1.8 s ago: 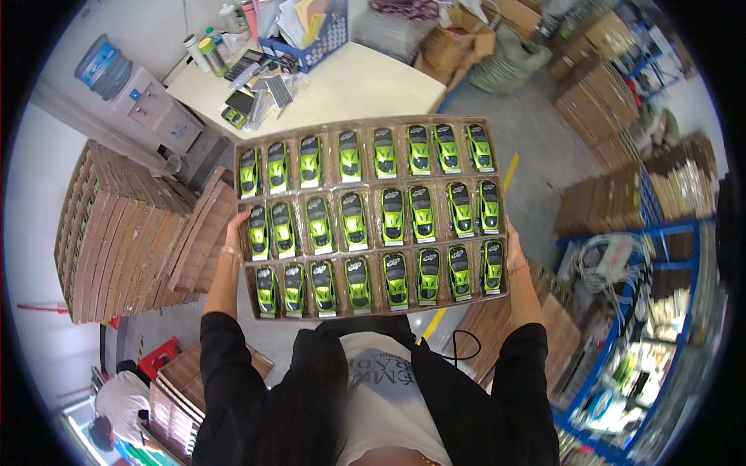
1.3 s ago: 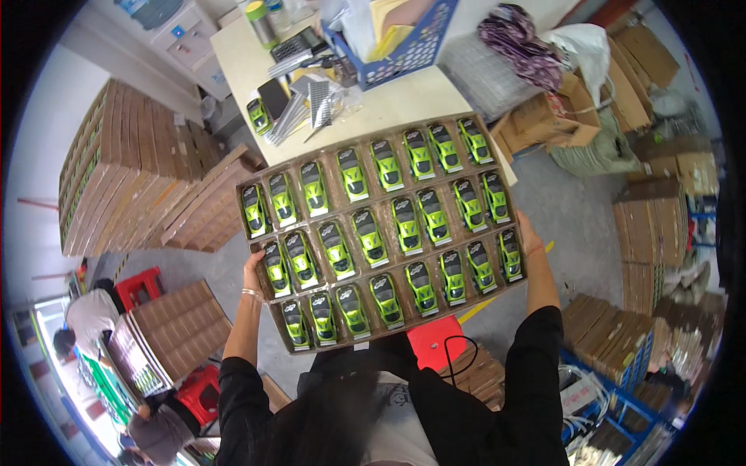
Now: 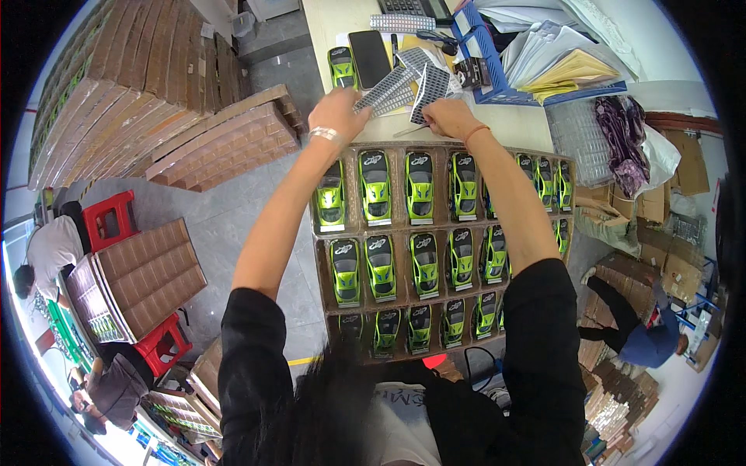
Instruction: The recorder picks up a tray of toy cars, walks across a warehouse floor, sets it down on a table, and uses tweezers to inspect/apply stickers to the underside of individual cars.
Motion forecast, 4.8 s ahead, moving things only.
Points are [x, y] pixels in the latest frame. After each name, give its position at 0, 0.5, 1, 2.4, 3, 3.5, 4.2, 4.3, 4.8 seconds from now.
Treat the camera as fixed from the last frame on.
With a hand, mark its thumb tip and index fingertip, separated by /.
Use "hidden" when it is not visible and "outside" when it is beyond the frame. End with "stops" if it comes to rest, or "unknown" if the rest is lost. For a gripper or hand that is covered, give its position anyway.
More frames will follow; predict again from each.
metal tweezers: [410, 130] [533, 217] [509, 285] [500, 287] [495, 306] [464, 326] [505, 330] [508, 328] [486, 334]
black-and-white sticker sheet: [386, 87] [413, 88] [466, 310] [476, 283] [470, 287] [457, 334] [466, 333] [463, 338] [472, 341]
left hand: [366, 111]/[357, 104] [385, 113]/[378, 107] [470, 316]/[476, 311] [408, 284]/[403, 277] [395, 290]/[391, 282] [401, 352]/[404, 348] [437, 311]/[457, 306] [438, 316]/[459, 312] [442, 315]/[462, 311]
right hand: [437, 123]/[435, 120] [524, 198]/[513, 197] [498, 274]/[496, 263] [483, 286]/[486, 281] [482, 287]/[485, 285] [461, 321]/[464, 318] [496, 332]/[487, 319] [500, 330]/[488, 316] [472, 338]/[477, 330]

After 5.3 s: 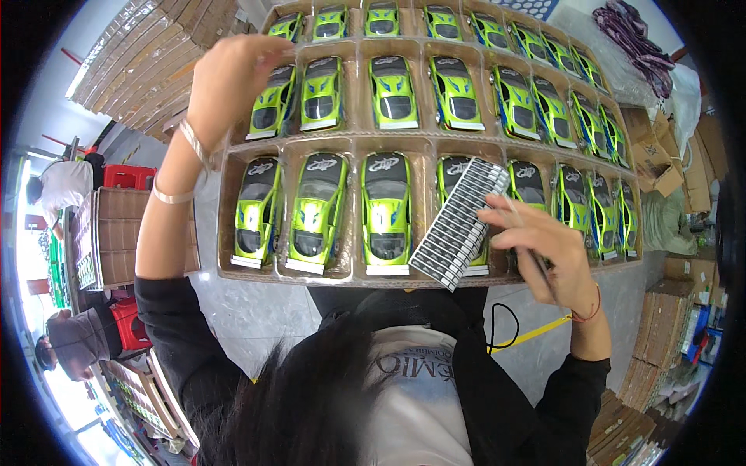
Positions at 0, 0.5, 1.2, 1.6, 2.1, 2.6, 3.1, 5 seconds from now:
metal tweezers: [530, 246] [527, 197] [520, 176] [527, 131] [520, 190] [543, 198] [514, 209] [586, 197]
black-and-white sticker sheet: [459, 224] [465, 221] [442, 212] [474, 215] [471, 213] [477, 210] [469, 213] [475, 205]
green toy car: [283, 27] [283, 27] [295, 25] [289, 24] [297, 8] [297, 23] [298, 65] [497, 117]
left hand: [277, 58]/[287, 47] [292, 38]/[278, 31] [293, 34]/[286, 31] [282, 39]/[298, 15] [283, 4]/outside [319, 13]/[302, 1] [221, 32]/[207, 1] [480, 145]/[494, 81]
right hand: [517, 249]/[500, 236] [490, 192]/[497, 176] [471, 170]/[477, 156] [495, 144]/[484, 132] [492, 196]/[493, 177] [505, 189]/[504, 172] [485, 220]/[483, 197] [644, 171]/[589, 195]

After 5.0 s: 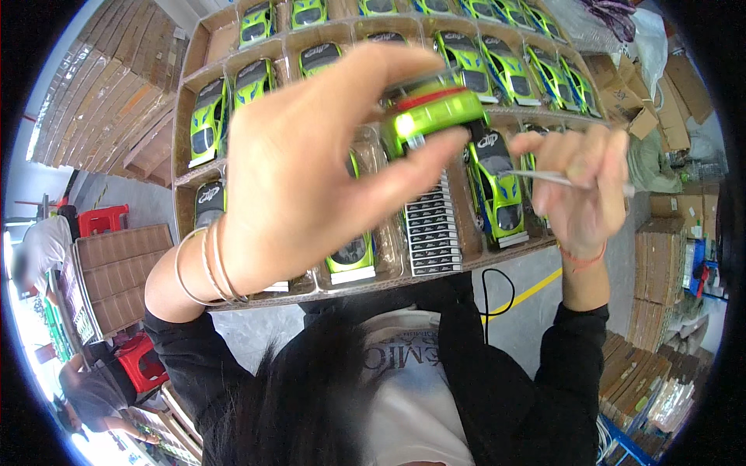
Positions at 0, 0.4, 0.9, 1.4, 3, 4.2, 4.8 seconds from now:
metal tweezers: [562, 178] [572, 200] [568, 202] [564, 200] [576, 196] [522, 192] [514, 181]
green toy car: [431, 112] [461, 172] [460, 168] [460, 168] [464, 152] [202, 25] [224, 35]
left hand: [426, 139]/[430, 60] [447, 199]/[474, 126] [445, 195]/[468, 120] [447, 198]/[471, 121] [434, 196]/[461, 160] [209, 24]/outside [244, 42]/[243, 30]
right hand: [629, 141]/[566, 176] [640, 173]/[575, 206] [642, 171]/[569, 204] [638, 175]/[571, 207] [635, 157]/[569, 194] [555, 166]/[486, 174] [536, 145]/[470, 172]

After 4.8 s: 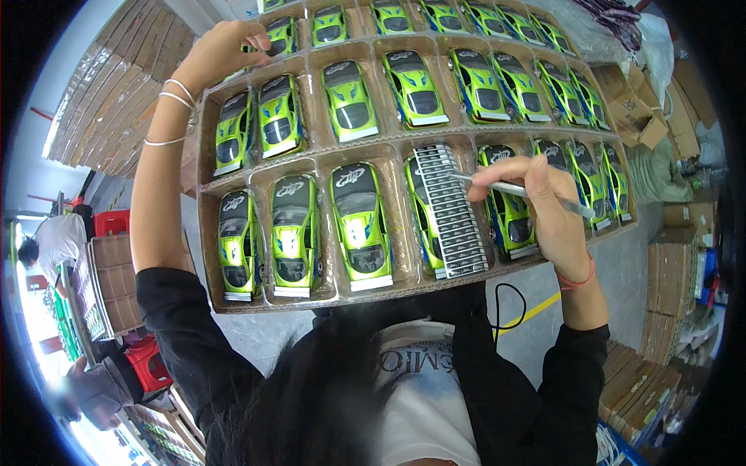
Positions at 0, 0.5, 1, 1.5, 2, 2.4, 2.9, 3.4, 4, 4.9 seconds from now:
metal tweezers: [522, 192] [524, 156] [520, 162] [517, 160] [538, 175] [560, 205] [561, 206] [563, 205] [566, 209] [572, 207]
green toy car: [281, 36] [281, 21] [419, 127] [431, 126] [437, 114] [463, 167] [472, 172] [475, 172] [475, 176] [483, 162]
left hand: [267, 56]/[266, 45] [272, 15]/[285, 5] [392, 98]/[422, 61] [422, 128]/[436, 91] [440, 132]/[446, 75] [453, 190]/[465, 123] [455, 196]/[482, 134] [458, 198]/[485, 136] [453, 205]/[460, 142] [450, 198]/[463, 171]
right hand: [541, 158]/[482, 184] [496, 129]/[480, 153] [493, 132]/[473, 157] [491, 131]/[471, 155] [537, 144]/[504, 165] [614, 189]/[559, 203] [614, 191]/[554, 203] [615, 190]/[558, 201] [620, 191]/[559, 206] [618, 177]/[561, 204]

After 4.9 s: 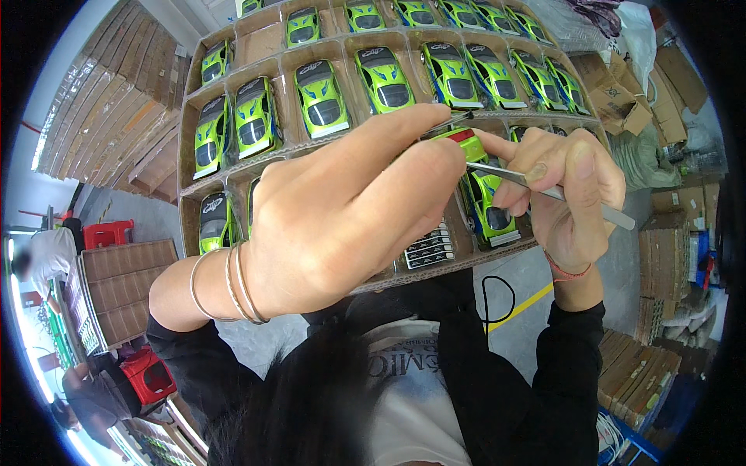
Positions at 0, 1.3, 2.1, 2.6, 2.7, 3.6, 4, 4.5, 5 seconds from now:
metal tweezers: [550, 190] [485, 203] [502, 149] [500, 156] [497, 156] [495, 154] [542, 186] [542, 192] [540, 192]
green toy car: [452, 149] [265, 38] [271, 38] [281, 39] stops
green toy car: [303, 28] [303, 28] [310, 16] [393, 99] [397, 104] [405, 102] [429, 151] [440, 167] [441, 168]
left hand: [422, 190]/[431, 158] [266, 39]/[264, 26] [303, 10]/[310, 3] [388, 106]/[398, 48] [401, 121]/[424, 60] [417, 127]/[432, 56] [421, 177]/[421, 104] [430, 192]/[449, 127] [429, 191]/[450, 125]
right hand: [598, 154]/[539, 188] [456, 237]/[463, 198] [469, 131]/[460, 150] [471, 131]/[457, 155] [469, 129]/[454, 153] [470, 128]/[454, 151] [587, 171]/[544, 186] [586, 172]/[540, 188] [583, 171]/[533, 192]

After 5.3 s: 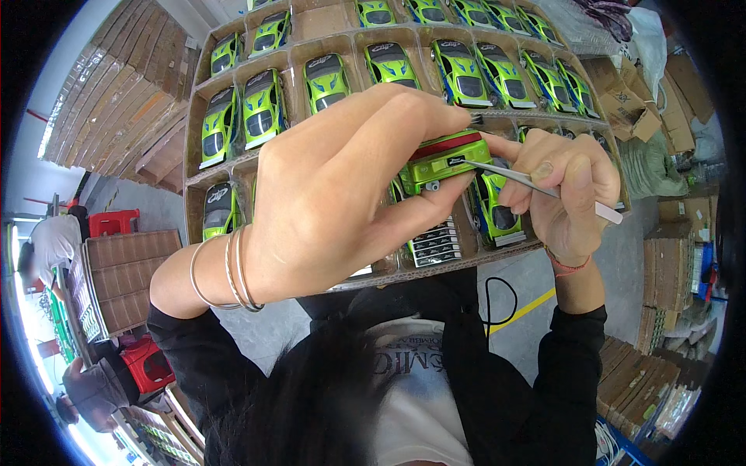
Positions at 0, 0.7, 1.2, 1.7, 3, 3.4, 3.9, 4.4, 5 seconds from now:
metal tweezers: [543, 185] [545, 185] [547, 185] [557, 172] [550, 168] [552, 173] [599, 88] [515, 185] [517, 164]
green toy car: [445, 158] [454, 158] [454, 147] [451, 139] [442, 143] [444, 144] [412, 78] [314, 23] hidden
green toy car: [374, 12] [374, 12] [374, 12] [374, 12] [374, 12] [374, 12] [374, 12] [374, 12] [397, 0]
left hand: [433, 184]/[455, 118] [438, 183]/[453, 133] [429, 188]/[437, 157] [433, 177]/[441, 148] [427, 175]/[420, 140] [430, 181]/[433, 152] [387, 112]/[389, 60] [331, 26]/[327, 10] [393, 1]/[407, 1]
right hand: [589, 164]/[540, 183] [586, 165]/[540, 181] [583, 159]/[537, 179] [601, 141]/[544, 161] [589, 131]/[541, 160] [587, 131]/[544, 166] [651, 95]/[595, 97] [512, 151]/[475, 177] [503, 125]/[471, 160]

